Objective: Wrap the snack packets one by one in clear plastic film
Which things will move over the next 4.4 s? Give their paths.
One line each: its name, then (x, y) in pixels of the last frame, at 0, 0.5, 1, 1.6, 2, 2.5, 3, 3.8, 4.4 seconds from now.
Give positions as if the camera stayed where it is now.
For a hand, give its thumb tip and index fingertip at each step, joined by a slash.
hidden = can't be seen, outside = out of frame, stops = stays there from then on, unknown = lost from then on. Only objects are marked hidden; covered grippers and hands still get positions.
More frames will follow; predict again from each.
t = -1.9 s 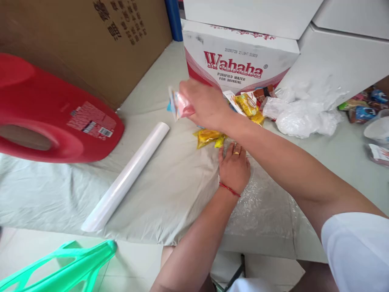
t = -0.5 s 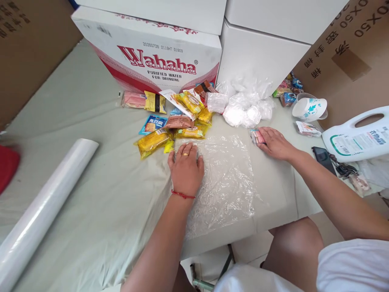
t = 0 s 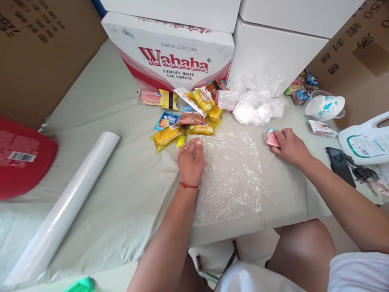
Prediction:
pink and blue snack packets: (272, 139) (249, 149) (215, 163) (214, 161) (219, 161) (218, 168) stops
clear plastic film sheet: (229, 177) (227, 179) (228, 181) (224, 183) (225, 181) (225, 182) (224, 177) (214, 163) (216, 163)
left hand: (198, 142)/(204, 143) (191, 141)/(201, 144) (191, 141)/(201, 144) (194, 142)/(204, 147) (192, 141)/(202, 146) (199, 145)/(201, 146) (196, 156)/(201, 149) (191, 190)/(176, 151) (158, 166)/(160, 160)
right hand: (271, 146)/(271, 133) (251, 160)/(245, 141) (215, 176)/(212, 154) (214, 170)/(212, 156) (224, 171)/(215, 155) (225, 179)/(219, 161) (242, 211)/(236, 211) (226, 155)/(228, 160) (224, 153)/(226, 157)

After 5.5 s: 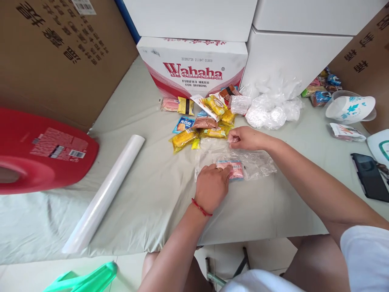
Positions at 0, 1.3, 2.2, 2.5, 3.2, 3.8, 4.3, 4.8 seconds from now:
pink and blue snack packets: (232, 169) (224, 173) (228, 171) (234, 172) (243, 162) (267, 164) (293, 143) (321, 120)
clear plastic film sheet: (237, 162) (232, 173) (233, 172) (237, 173) (243, 162) (265, 165) (292, 143) (321, 120)
left hand: (227, 174)/(231, 169) (201, 171)/(200, 175) (223, 169)/(214, 169) (231, 172)/(222, 174) (237, 182)/(239, 182) (245, 175)/(243, 170) (242, 178)/(243, 177) (227, 183)/(232, 186)
right hand: (231, 146)/(233, 145) (233, 196)/(220, 181) (244, 173)/(248, 161) (245, 174)/(249, 175) (251, 168)/(251, 161) (276, 170)/(277, 167) unknown

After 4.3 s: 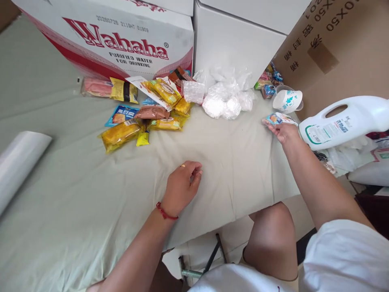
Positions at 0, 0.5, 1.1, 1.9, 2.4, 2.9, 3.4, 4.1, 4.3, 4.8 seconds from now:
pink and blue snack packets: (247, 133) (268, 111) stops
clear plastic film sheet: (246, 133) (268, 111) stops
clear plastic film sheet: (193, 92) (193, 92) (190, 87) (208, 154) (206, 170) (207, 160) (203, 154) (210, 162) (216, 158) (221, 156)
left hand: (199, 172)/(202, 171) (182, 181)/(186, 183) (174, 174)/(178, 171) (192, 153)/(191, 147) (202, 157)/(198, 157) (206, 159)/(201, 159) (178, 150)/(179, 160) (198, 154)/(194, 155) (184, 152)/(181, 157) (211, 161)/(205, 160)

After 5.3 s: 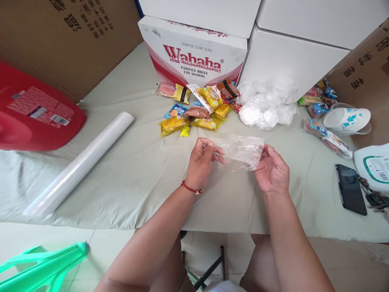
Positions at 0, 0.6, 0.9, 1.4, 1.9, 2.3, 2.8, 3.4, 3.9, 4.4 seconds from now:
clear plastic film sheet: (239, 152) (228, 150) (226, 151) (218, 170) (227, 169) (226, 176) (228, 168) (228, 171) (223, 171) (229, 181)
left hand: (216, 140)/(211, 147) (206, 133)/(200, 143) (188, 129)/(186, 137) (245, 207)/(248, 195) (223, 165)/(214, 151) (210, 151)/(206, 162) (199, 152)/(194, 164) (190, 168)/(193, 161) (186, 163)/(190, 164) (210, 160)/(215, 159)
right hand: (269, 147)/(267, 149) (252, 154)/(248, 153) (258, 164)/(249, 162) (244, 160)/(241, 148) (232, 166)/(226, 165) (243, 166)/(239, 166) (263, 172)/(263, 172) (259, 161)/(251, 158) (217, 217)/(208, 213) (213, 223)/(207, 221)

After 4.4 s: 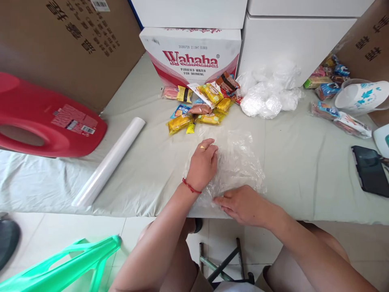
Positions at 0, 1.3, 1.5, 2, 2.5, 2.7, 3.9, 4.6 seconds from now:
clear plastic film sheet: (234, 168) (227, 162) (221, 165) stops
yellow snack packet: (211, 92) (211, 92) (209, 92) (235, 102) (230, 105) stops
long white snack packet: (200, 95) (200, 95) (200, 95) (200, 95) (205, 87) (214, 77) (223, 157) (227, 157)
left hand: (215, 152)/(220, 151) (212, 146)/(212, 139) (213, 146)/(212, 139) (213, 147)/(213, 139) (213, 146)/(213, 138) (213, 146)/(213, 138) (203, 147)/(213, 139) (206, 148)/(213, 139)
right hand: (223, 209)/(218, 208) (234, 112)/(233, 114) (211, 101)/(217, 89) (238, 112)/(243, 105) (209, 96)/(212, 96) (223, 84)/(220, 86) (228, 166)/(224, 151) (222, 123)/(223, 125)

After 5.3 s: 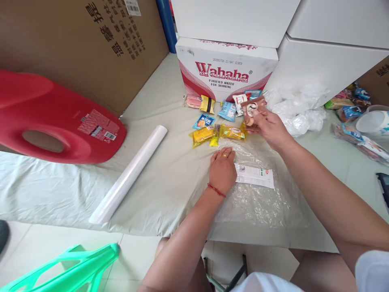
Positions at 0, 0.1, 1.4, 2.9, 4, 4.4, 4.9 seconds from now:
long white snack packet: (254, 176) (254, 176) (254, 176) (237, 174) (234, 169) (235, 174) (234, 175)
brown snack packet: (254, 110) (262, 115) (252, 172) (251, 176) (249, 169) (250, 175) (249, 175)
left hand: (231, 163)/(237, 153) (231, 162)/(236, 153) (230, 157)/(235, 155) (232, 168)/(223, 137) (245, 198)/(268, 178) (206, 202)/(215, 212) (233, 183)/(252, 168)
right hand: (252, 110)/(246, 114) (258, 114)/(253, 117) (250, 180)/(244, 168) (258, 189)/(244, 186) (256, 184)/(247, 182) (247, 180)/(244, 186) (249, 187)/(237, 184)

